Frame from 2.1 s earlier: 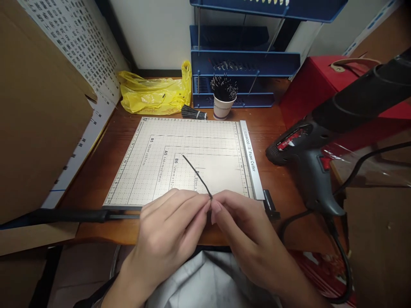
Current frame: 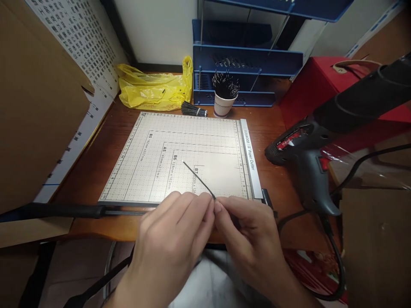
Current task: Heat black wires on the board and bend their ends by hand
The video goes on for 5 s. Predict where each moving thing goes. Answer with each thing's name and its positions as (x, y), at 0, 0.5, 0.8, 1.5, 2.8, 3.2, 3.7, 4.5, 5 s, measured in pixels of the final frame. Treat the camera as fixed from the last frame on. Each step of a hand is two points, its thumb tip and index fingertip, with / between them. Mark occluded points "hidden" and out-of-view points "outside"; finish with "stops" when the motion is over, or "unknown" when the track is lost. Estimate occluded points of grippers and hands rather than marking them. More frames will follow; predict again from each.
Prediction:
thin black wire with metal terminal: (201, 181) (196, 182) (193, 177) (216, 185) (224, 193) (223, 191) (221, 189) (221, 178) (216, 183)
left hand: (209, 205)/(210, 213) (205, 202)/(209, 202) (202, 201)/(209, 203) (207, 211)/(216, 218) (211, 229)/(219, 246) (208, 231)/(218, 240) (198, 233)/(211, 214) (206, 207)/(217, 198) (203, 206)/(212, 206)
right hand: (215, 206)/(234, 235) (214, 205)/(227, 230) (219, 207)/(213, 223) (213, 187)/(224, 211) (217, 203)/(226, 215) (215, 203)/(225, 216) (210, 193)/(220, 212) (211, 176)/(222, 197) (207, 184)/(219, 201)

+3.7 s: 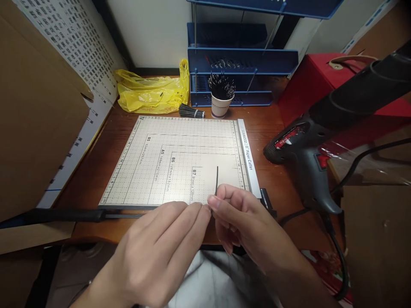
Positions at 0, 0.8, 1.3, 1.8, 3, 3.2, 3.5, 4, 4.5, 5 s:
thin black wire with metal terminal: (216, 190) (217, 179) (212, 184) (223, 179) (226, 176) (221, 178) (226, 185) (211, 180) (210, 179) (222, 178)
left hand: (194, 235)/(208, 216) (202, 209)/(213, 199) (198, 207)/(208, 208) (207, 207)/(206, 221) (202, 198)/(212, 220) (199, 195)/(210, 219) (201, 199)/(208, 222) (196, 196)/(199, 214) (196, 204)/(201, 219) (203, 201)/(208, 229)
right hand: (205, 194)/(216, 213) (206, 178)/(218, 198) (203, 185)/(216, 202) (212, 181)/(223, 202) (205, 183)/(210, 195) (199, 190)/(209, 197) (201, 201)/(207, 200) (214, 191)/(207, 177) (207, 204)/(202, 209) (208, 204)/(209, 202)

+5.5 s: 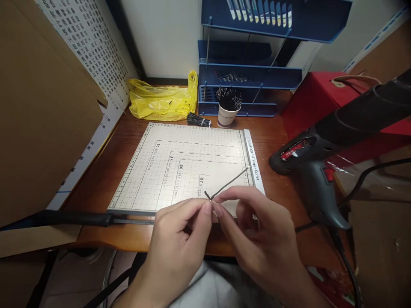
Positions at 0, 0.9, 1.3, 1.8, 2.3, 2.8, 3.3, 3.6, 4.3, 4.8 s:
thin black wire with metal terminal: (229, 182) (223, 186) (213, 198) (214, 201) (212, 255) (209, 259) (200, 250) (205, 248) (199, 246) (206, 250)
left hand: (209, 204)/(217, 223) (210, 201)/(210, 226) (206, 198)/(209, 221) (203, 205)/(209, 222) (203, 202)/(198, 230) (212, 207)/(201, 237) (208, 200)/(205, 230) (205, 196)/(201, 226) (207, 200)/(199, 230) (207, 196)/(201, 227)
right hand: (219, 208)/(215, 202) (220, 202)/(213, 208) (218, 201)/(211, 206) (214, 203)/(213, 215) (215, 220)/(209, 217) (220, 225)/(213, 229) (223, 219)/(210, 222) (219, 216)/(210, 220) (220, 216)/(218, 231) (215, 219)/(221, 243)

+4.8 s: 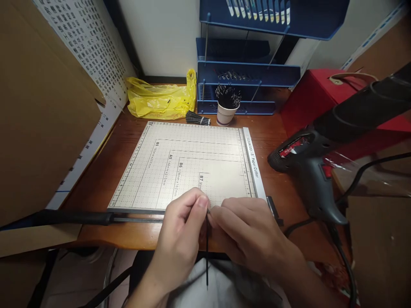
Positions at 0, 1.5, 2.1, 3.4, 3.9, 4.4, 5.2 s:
thin black wire with metal terminal: (207, 246) (217, 215) (219, 215) (218, 218) (218, 222) (217, 219) (220, 210)
short black heat-shrink sleeve: hidden (217, 202) (219, 206) (216, 213) (216, 218) (215, 214) hidden
left hand: (207, 193)/(201, 224) (208, 211)/(219, 211) (206, 214)/(221, 212) (207, 218)/(217, 227) (209, 226)/(212, 242) (205, 223)/(211, 236) (194, 206)/(214, 203)
right hand: (215, 216)/(221, 239) (225, 209)/(228, 229) (227, 216)/(232, 229) (224, 223)/(236, 241) (222, 230)/(236, 253) (223, 231)/(233, 255) (228, 215)/(225, 225)

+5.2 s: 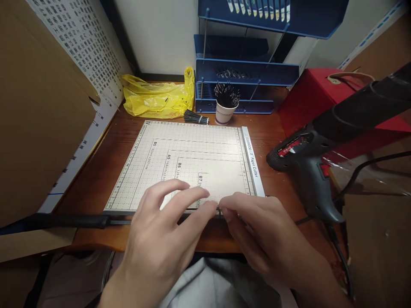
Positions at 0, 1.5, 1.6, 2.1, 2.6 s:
thin black wire with metal terminal: (220, 212) (207, 194) (209, 197) (230, 179) (231, 185)
short black heat-shrink sleeve: hidden (181, 174) (169, 167) (219, 188) hidden
left hand: (193, 209)/(215, 205) (171, 185)/(180, 179) (164, 178)/(171, 174) (215, 189)/(218, 191) (144, 114)/(147, 116)
right hand: (229, 217)/(226, 227) (236, 212)/(236, 229) (239, 211)/(238, 229) (251, 196)/(245, 195) (254, 198)/(247, 200)

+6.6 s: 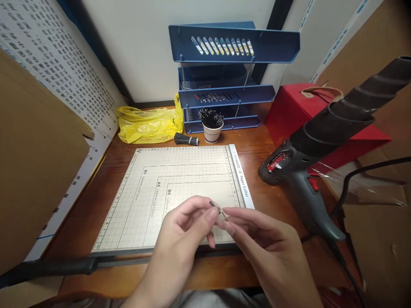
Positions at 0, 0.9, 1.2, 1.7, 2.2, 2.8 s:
thin black wire with metal terminal: (224, 215) (226, 229) (227, 229) (233, 253) (239, 223) (229, 215)
short black heat-shrink sleeve: (213, 204) (214, 219) (218, 220) (222, 232) (217, 228) hidden
left hand: (215, 212)/(217, 216) (218, 222)/(217, 227) (222, 223)/(222, 229) (216, 229)/(218, 209) (216, 227)/(225, 229) (223, 220)/(226, 222)
right hand: (224, 224)/(217, 215) (222, 233)/(214, 236) (222, 233)/(224, 227) (221, 239)/(231, 231) (231, 224)/(219, 225) (231, 218)/(228, 227)

